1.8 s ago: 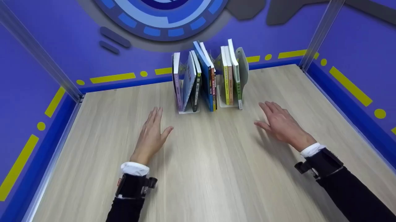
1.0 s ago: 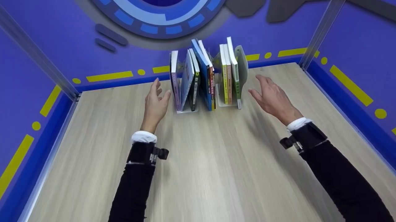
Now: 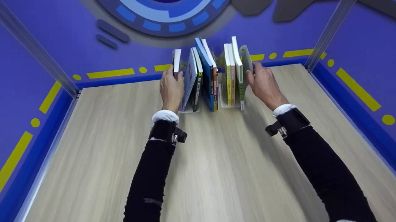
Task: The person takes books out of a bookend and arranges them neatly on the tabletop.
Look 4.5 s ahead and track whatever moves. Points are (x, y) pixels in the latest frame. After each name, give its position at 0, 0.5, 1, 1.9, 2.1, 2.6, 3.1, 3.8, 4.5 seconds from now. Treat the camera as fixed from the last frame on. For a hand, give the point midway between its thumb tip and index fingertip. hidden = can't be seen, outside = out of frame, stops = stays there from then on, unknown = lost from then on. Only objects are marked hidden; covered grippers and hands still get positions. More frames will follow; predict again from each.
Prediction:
pink and white book with sea illustration: (178, 78) (178, 77) (179, 79) (177, 94) (177, 99) (175, 118) (193, 137) (202, 145) (206, 150)
left hand: (180, 72) (180, 71) (181, 74) (179, 89) (177, 92) (165, 103) (174, 112) (180, 117) (180, 122)
right hand: (251, 70) (251, 74) (253, 74) (252, 74) (252, 74) (253, 75) (252, 75) (254, 80) (226, 126)

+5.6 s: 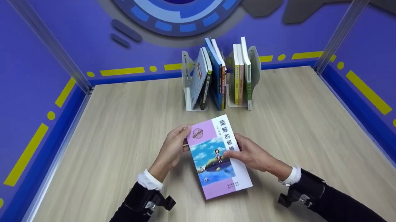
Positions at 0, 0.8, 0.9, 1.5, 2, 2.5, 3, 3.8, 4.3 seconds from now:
pink and white book with sea illustration: (218, 156) (238, 151) (245, 149) (268, 146) (280, 148) (287, 150) (287, 152) stops
left hand: (195, 129) (179, 104) (176, 93) (180, 77) (185, 77) stops
right hand: (225, 148) (245, 140) (252, 137) (275, 136) (287, 138) (292, 142) (292, 144) (290, 146) (291, 148)

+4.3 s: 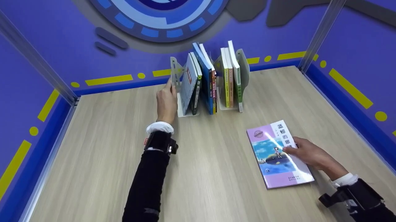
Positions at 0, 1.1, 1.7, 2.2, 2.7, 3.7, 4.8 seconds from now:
right hand: (283, 147) (286, 152) (286, 153) (285, 145) (280, 135) (261, 83) (246, 76)

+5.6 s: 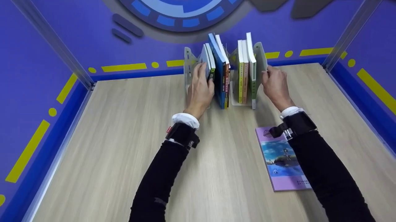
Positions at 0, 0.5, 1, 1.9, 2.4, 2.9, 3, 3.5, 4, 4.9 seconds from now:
light blue cartoon book with red and yellow title: (202, 74) (203, 73) (204, 74) (202, 83) (200, 94) (203, 111) (205, 116) (213, 127) (220, 131) (230, 140)
left hand: (211, 73) (209, 74) (211, 77) (206, 87) (199, 96) (194, 102) (194, 105) (194, 108) (199, 112) (208, 120)
right hand: (264, 74) (265, 76) (265, 76) (264, 75) (264, 75) (264, 75) (264, 75) (263, 74) (263, 77) (244, 131)

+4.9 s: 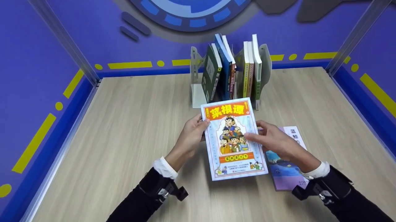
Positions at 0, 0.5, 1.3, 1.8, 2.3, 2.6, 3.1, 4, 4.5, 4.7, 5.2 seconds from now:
light blue cartoon book with red and yellow title: (234, 139) (235, 149) (248, 152) (254, 152) (251, 156) (247, 158) (242, 161) (243, 160) (243, 161) stops
left hand: (212, 118) (213, 127) (201, 113) (190, 77) (191, 72) (192, 72) (194, 73) stops
right hand: (248, 130) (246, 141) (257, 140) (262, 139) (259, 142) (255, 145) (250, 150) (254, 152) (257, 151) (254, 153) (252, 158)

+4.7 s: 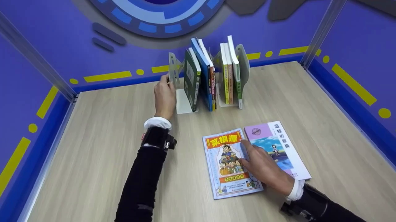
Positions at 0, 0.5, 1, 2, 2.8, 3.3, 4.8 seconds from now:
right hand: (242, 152) (241, 157) (241, 158) (241, 162) (240, 162) (246, 147) (257, 67)

